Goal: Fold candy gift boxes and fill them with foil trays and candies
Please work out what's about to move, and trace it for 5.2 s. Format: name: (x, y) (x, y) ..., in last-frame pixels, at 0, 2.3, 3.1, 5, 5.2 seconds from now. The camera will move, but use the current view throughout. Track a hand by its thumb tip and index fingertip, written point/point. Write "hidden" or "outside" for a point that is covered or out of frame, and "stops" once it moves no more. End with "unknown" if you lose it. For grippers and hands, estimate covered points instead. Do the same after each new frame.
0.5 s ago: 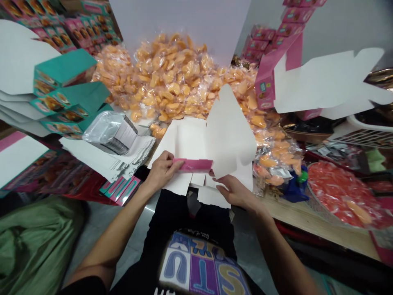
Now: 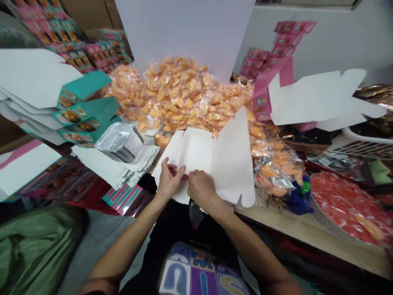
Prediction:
pink and white gift box: (209, 160) (195, 165) (193, 150) hidden (304, 91)
left hand: (183, 166)/(172, 158) (194, 168)/(188, 158) (187, 151)/(177, 145) (180, 156)/(176, 154) (170, 156)/(162, 153)
right hand: (194, 182)/(188, 181) (209, 175)/(222, 181) (175, 181)/(177, 148) unknown

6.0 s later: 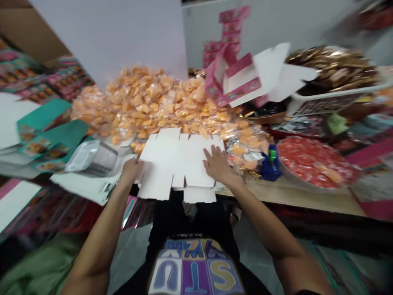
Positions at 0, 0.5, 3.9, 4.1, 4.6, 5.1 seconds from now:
pink and white gift box: (179, 164) (169, 163) (153, 160) (149, 158) (144, 157) (164, 152)
right hand: (204, 162)/(205, 150) (205, 161)/(206, 151) (185, 205)/(178, 176) (185, 194)/(180, 172) (178, 185)/(177, 159) (182, 163)/(181, 161)

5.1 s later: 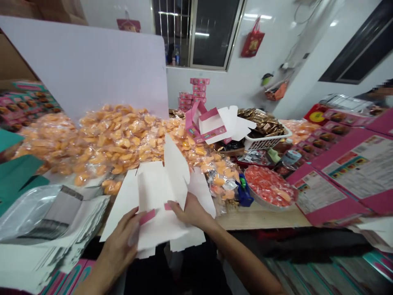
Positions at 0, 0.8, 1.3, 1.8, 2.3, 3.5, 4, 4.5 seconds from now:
pink and white gift box: (161, 195) (168, 190) (167, 185) (164, 173) (168, 171) (133, 197) (142, 187) (138, 196)
left hand: (139, 231)/(145, 213) (144, 209)/(132, 197) (147, 221)/(143, 220) (159, 209)/(146, 199) unknown
right hand: (170, 201)/(169, 197) (163, 224)/(152, 217) (144, 231)/(135, 228) (157, 220)/(153, 213) (172, 208)/(161, 179) (155, 208)/(169, 207) (138, 230)/(134, 217) (135, 226)/(120, 207)

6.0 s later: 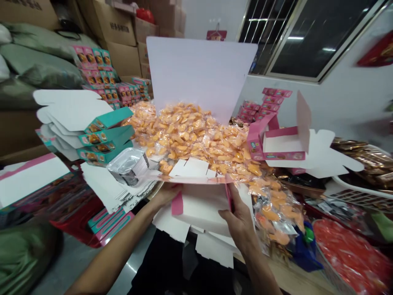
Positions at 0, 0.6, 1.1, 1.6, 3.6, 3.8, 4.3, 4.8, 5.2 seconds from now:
pink and white gift box: (200, 199) (204, 183) (216, 180) (247, 157) (307, 124) (306, 126) (303, 133) stops
pink and white gift box: (206, 234) (206, 234) (206, 234) (206, 234) (206, 234) (206, 234) (206, 234) (206, 234) (206, 198)
right hand: (221, 207)/(221, 177) (225, 199)/(232, 171) (240, 194)/(236, 181) (278, 172)/(273, 174) (363, 127)/(358, 127) unknown

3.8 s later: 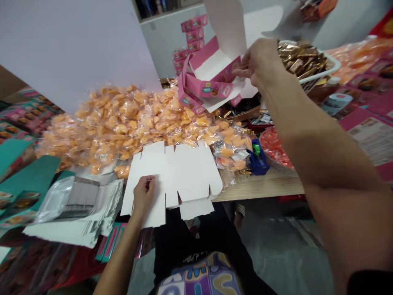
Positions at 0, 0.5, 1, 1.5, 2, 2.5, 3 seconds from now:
pink and white gift box: (219, 56) (217, 67) stops
left hand: (155, 179)/(154, 178) (156, 179)/(155, 178) (150, 181)/(148, 179) (140, 192)/(135, 194) unknown

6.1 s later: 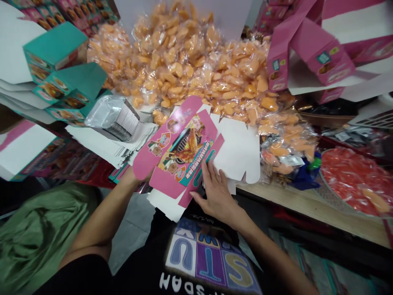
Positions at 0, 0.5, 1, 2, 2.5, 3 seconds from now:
pink and white gift box: (181, 154) (209, 134) (216, 139) (215, 133) (215, 137) (221, 133)
right hand: (193, 191)/(203, 160) (217, 147)/(218, 131) (221, 154)/(220, 131) unknown

